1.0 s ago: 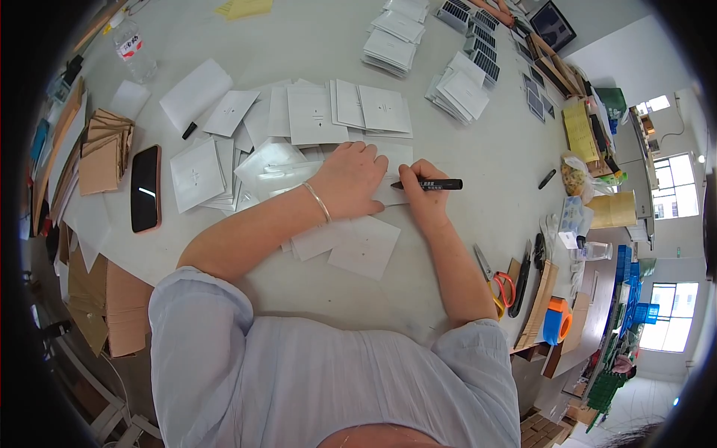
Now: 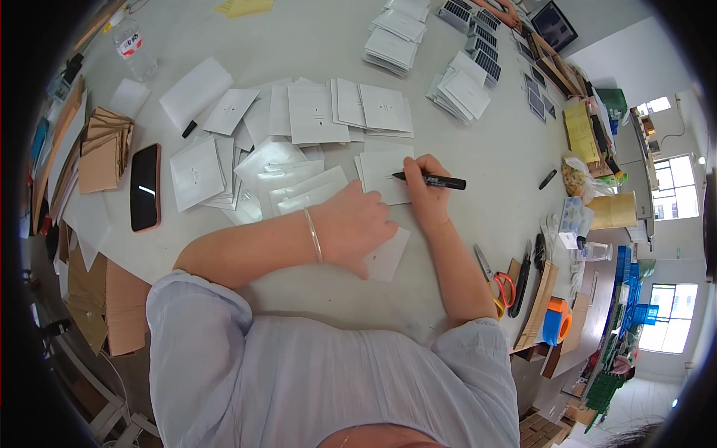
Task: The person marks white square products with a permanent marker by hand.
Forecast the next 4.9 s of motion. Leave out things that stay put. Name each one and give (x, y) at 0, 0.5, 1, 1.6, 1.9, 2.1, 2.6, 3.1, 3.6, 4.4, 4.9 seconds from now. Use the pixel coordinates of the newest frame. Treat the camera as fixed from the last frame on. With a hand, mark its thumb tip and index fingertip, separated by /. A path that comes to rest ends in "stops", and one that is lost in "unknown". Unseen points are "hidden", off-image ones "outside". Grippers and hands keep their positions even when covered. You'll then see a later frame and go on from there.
black permanent marker: (432, 180) (424, 177) (428, 182) (449, 180) (431, 175) (426, 175) (426, 176) (430, 180) (426, 181) (427, 173) (421, 172)
white square panel: (387, 177) (387, 177) (387, 177) (388, 182) (377, 250) (379, 249) hidden hidden hidden hidden hidden
white square panel: hidden hidden hidden hidden hidden hidden (390, 179) (383, 254) stops
left hand: (360, 264)/(370, 230) (378, 206)/(372, 172) (374, 204)/(370, 171) (376, 208)/(377, 174) (368, 248)/(374, 214) (376, 206)/(369, 173) (370, 210)/(374, 174) (370, 206)/(372, 171) (370, 205)/(373, 169) (378, 207)/(370, 177) (374, 202)/(366, 175)
right hand: (407, 160)/(412, 175) (397, 159)/(403, 169) (400, 167)/(407, 180) (427, 158)/(427, 172) (406, 157)/(410, 170) (399, 157)/(404, 169) (400, 158)/(405, 170) (402, 164)/(409, 177) (400, 165)/(407, 178) (401, 156)/(406, 168) (395, 155)/(402, 165)

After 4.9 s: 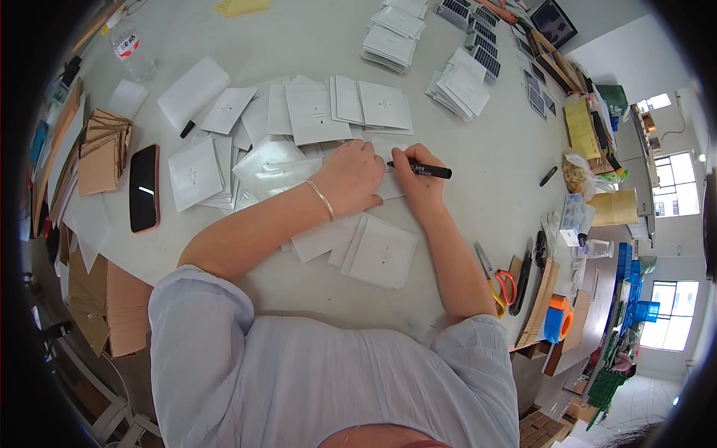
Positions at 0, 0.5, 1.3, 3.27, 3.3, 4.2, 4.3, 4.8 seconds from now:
black permanent marker: (421, 169) (426, 176) (445, 166) (454, 166) (455, 164) (503, 155) (502, 138) (485, 90)
white square panel: (388, 170) (388, 170) (383, 248) hidden hidden hidden hidden hidden
white square panel: hidden hidden hidden (390, 170) (389, 167) (377, 232) stops
left hand: (374, 200)/(366, 173) (373, 199)/(365, 173) (373, 241)/(376, 203) (373, 194)/(373, 160) (372, 193)/(372, 160) (451, 79)/(432, 86) (445, 66)/(430, 74) (466, 67)/(441, 61)
right hand: (395, 152)/(402, 162) (398, 162)/(406, 174) (425, 145)/(425, 161) (439, 141)/(438, 158) (442, 141)/(440, 158) (501, 131)/(493, 132) (497, 115)/(493, 116) (476, 78)/(485, 82)

